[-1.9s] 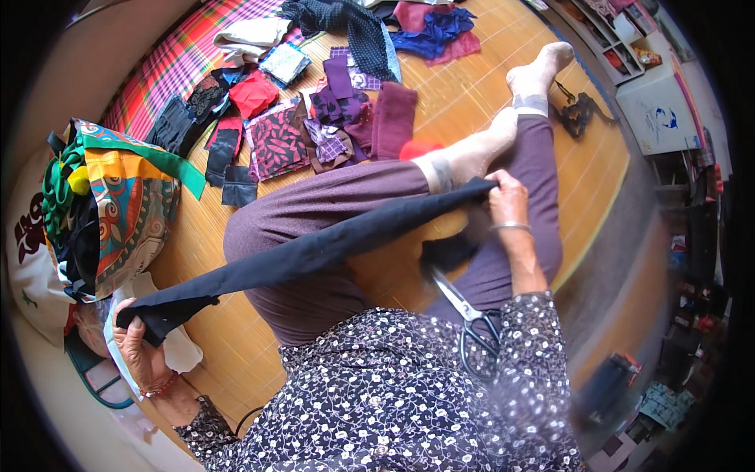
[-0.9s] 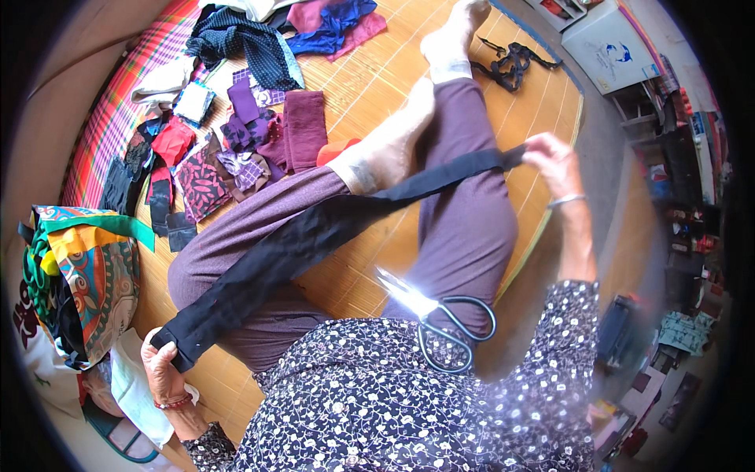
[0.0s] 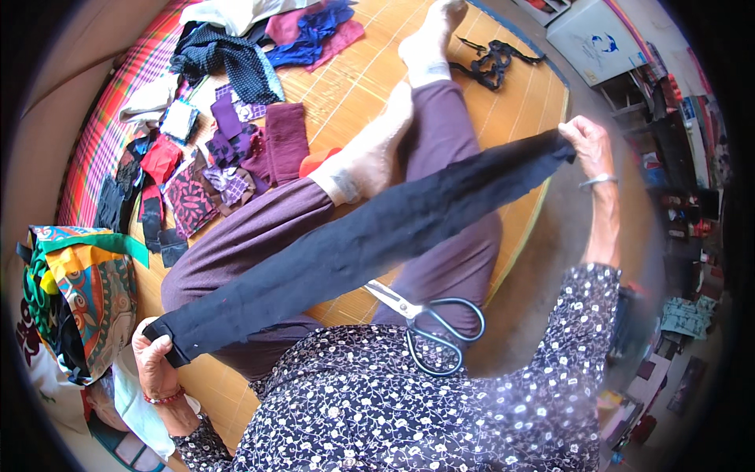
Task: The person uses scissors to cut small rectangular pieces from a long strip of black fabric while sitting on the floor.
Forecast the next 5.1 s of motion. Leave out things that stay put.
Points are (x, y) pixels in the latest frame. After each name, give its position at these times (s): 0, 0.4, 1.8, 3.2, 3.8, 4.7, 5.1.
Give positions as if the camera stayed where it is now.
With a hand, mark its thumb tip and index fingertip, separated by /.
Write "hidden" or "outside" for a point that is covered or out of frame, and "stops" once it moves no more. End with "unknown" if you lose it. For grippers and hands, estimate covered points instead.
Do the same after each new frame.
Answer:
long black fabric strip: (372, 238) (406, 170) (358, 201) (351, 198) (377, 164) stops
black-handled scissors: (414, 312) (414, 312) (422, 328) (363, 309) (402, 273) (364, 265) (356, 261)
left hand: (168, 340)/(163, 322) (285, 274)/(285, 254) (292, 278)/(310, 259) (293, 297)/(299, 281) (276, 273)/(298, 264) (273, 271)/(311, 261) (303, 286)/(315, 268)
right hand: (561, 125)/(571, 137) (585, 72)/(592, 59) (423, 379)/(428, 324) (355, 350)/(360, 313) (370, 327)/(375, 267) (343, 290)/(335, 253) (339, 287)/(332, 248)

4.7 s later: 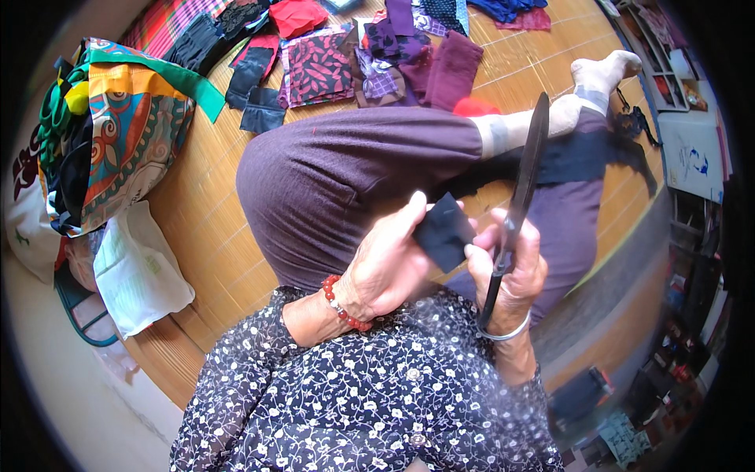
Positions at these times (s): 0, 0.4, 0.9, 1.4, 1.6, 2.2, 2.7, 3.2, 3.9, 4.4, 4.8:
black-handled scissors: (508, 236) (497, 227) (495, 188) (513, 187) (516, 197) (525, 189) (540, 261) (504, 301) (504, 298) (502, 292) (492, 284)
small black fabric piece: (444, 232) (440, 232) (446, 245) (449, 234) (452, 231) (450, 214) (425, 172) (427, 169) (424, 168) (437, 180) (446, 190)
left hand: (413, 193)/(457, 204) (445, 227)/(453, 212) (456, 249)/(455, 203) (434, 242)/(439, 217) (434, 220)/(431, 207) (451, 228)/(454, 197) (418, 170)/(432, 155) (423, 169)/(436, 149) (420, 168)/(433, 150) (439, 186)/(446, 158) (446, 195)/(450, 164)
right hand: (472, 249)/(499, 211) (466, 243)/(491, 203) (464, 227)/(477, 184) (475, 236)/(488, 188) (470, 239)/(492, 190) (468, 219)/(495, 178) (545, 329)/(508, 247) (525, 352)/(475, 299) (522, 351)/(476, 301) (525, 345)/(475, 291) (523, 326)/(463, 288)

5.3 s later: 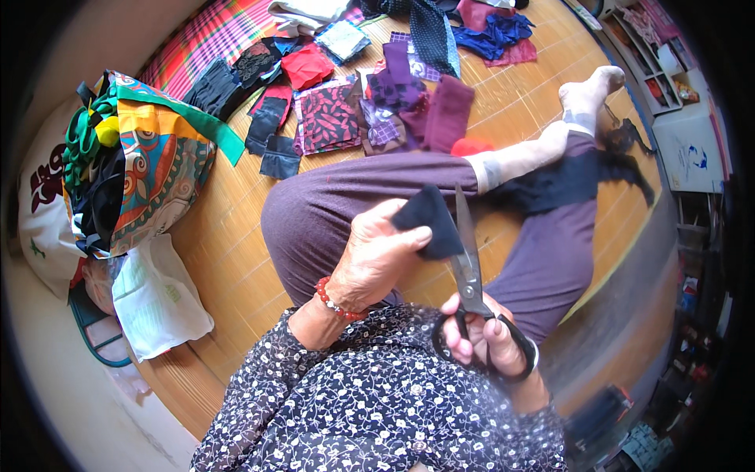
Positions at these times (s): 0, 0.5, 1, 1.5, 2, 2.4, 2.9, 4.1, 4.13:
black-handled scissors: (471, 295) (468, 286) (499, 320) (483, 319) stops
small black fabric piece: (431, 223) (432, 234) (432, 224) (455, 238) (423, 227) (342, 240) (290, 221) stops
small black fabric piece: hidden hidden hidden hidden (447, 252) (436, 252) (453, 258) (440, 267) (438, 269)
left hand: (429, 232)/(432, 204) (429, 245)/(437, 218) (429, 225)/(436, 204) (442, 241)/(460, 224) (403, 228)/(434, 214) (334, 243)/(336, 235) (303, 249)/(260, 210) (430, 269)/(437, 252) (430, 269)/(437, 253)
right hand: (500, 323)/(449, 306) (499, 309)/(443, 297) (482, 349)/(501, 310) (488, 285)/(507, 261) (463, 275)/(475, 268) (454, 253)/(450, 232) (462, 254)/(470, 218) (454, 258)/(459, 252) (455, 259)/(460, 252)

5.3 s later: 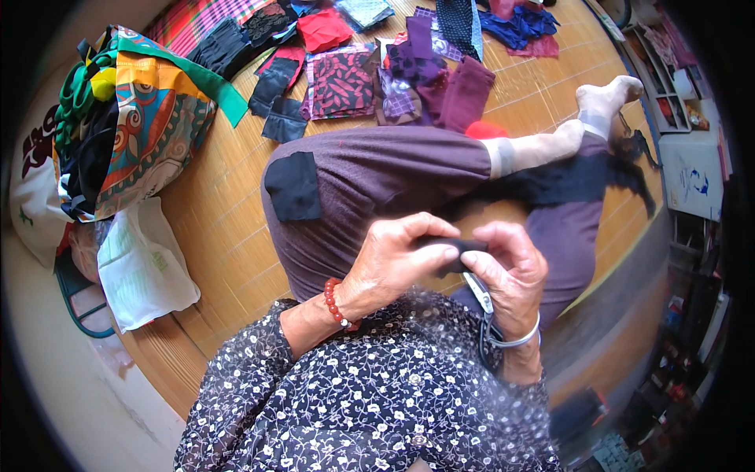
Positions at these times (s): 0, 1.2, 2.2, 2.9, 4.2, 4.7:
small black fabric piece: (458, 253) (447, 253) (460, 270) (455, 269) (456, 269) (463, 276)
left hand: (451, 253)/(454, 234) (455, 256)/(451, 236) (433, 264)/(454, 254) (431, 251)/(446, 242) (444, 258)/(443, 246) (441, 274)/(459, 267)
right hand: (466, 256)/(477, 238) (460, 258)/(463, 248) (469, 255)/(462, 252) (470, 257)/(466, 256) stops

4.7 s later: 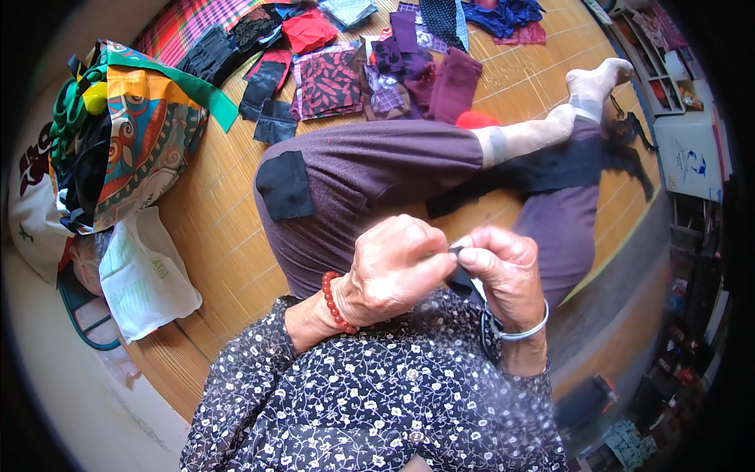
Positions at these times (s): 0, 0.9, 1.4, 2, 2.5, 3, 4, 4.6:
small black fabric piece: (459, 267) (453, 250) (448, 249) (448, 255) (448, 261) (443, 261) (439, 254) (436, 236)
left hand: (436, 265)/(453, 257) (451, 260)/(450, 241) (452, 257)/(455, 249) (449, 260)/(449, 259) (446, 265)/(445, 269) (439, 264)/(439, 268) (420, 243)/(431, 245) (391, 256)/(395, 244)
right hand: (463, 249)/(458, 251) (468, 239)/(471, 240) (463, 234)/(466, 233) (457, 238)/(462, 238) (458, 236)/(457, 241) (474, 215)/(467, 226) (461, 232)/(456, 248) (452, 234)/(447, 216)

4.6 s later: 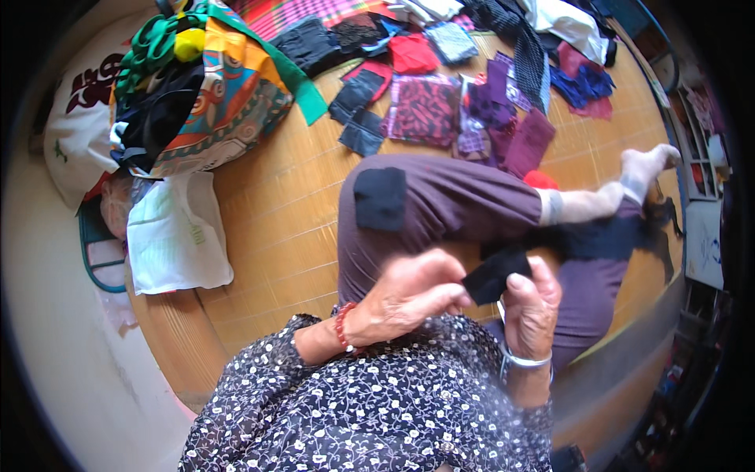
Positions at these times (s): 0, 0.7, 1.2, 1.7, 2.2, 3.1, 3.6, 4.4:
long black fabric strip: (590, 238) (590, 238) (590, 238) (590, 238) (590, 238) (590, 238) (616, 242) (576, 244)
small black fabric piece: (380, 198) (391, 191) (487, 255) (489, 256) (489, 253) (541, 314) (540, 316) (537, 305)
small black fabric piece: (495, 276) (487, 281) (499, 271) (493, 263) (492, 258) (540, 316) (539, 319) (537, 307)
left hand: (455, 285)/(460, 276) (392, 203)/(376, 197) (490, 240)/(505, 233) (491, 237)/(505, 236) (487, 235)/(502, 233) (504, 252)/(508, 234) (513, 270)/(514, 264) (498, 270)/(508, 254)
right hand: (510, 278)/(508, 262) (495, 286)/(498, 276) (514, 276)/(517, 263) (506, 256)/(511, 246) (511, 257)/(523, 239) (546, 311)/(544, 311) (546, 312)/(545, 321) (543, 301)/(546, 285)

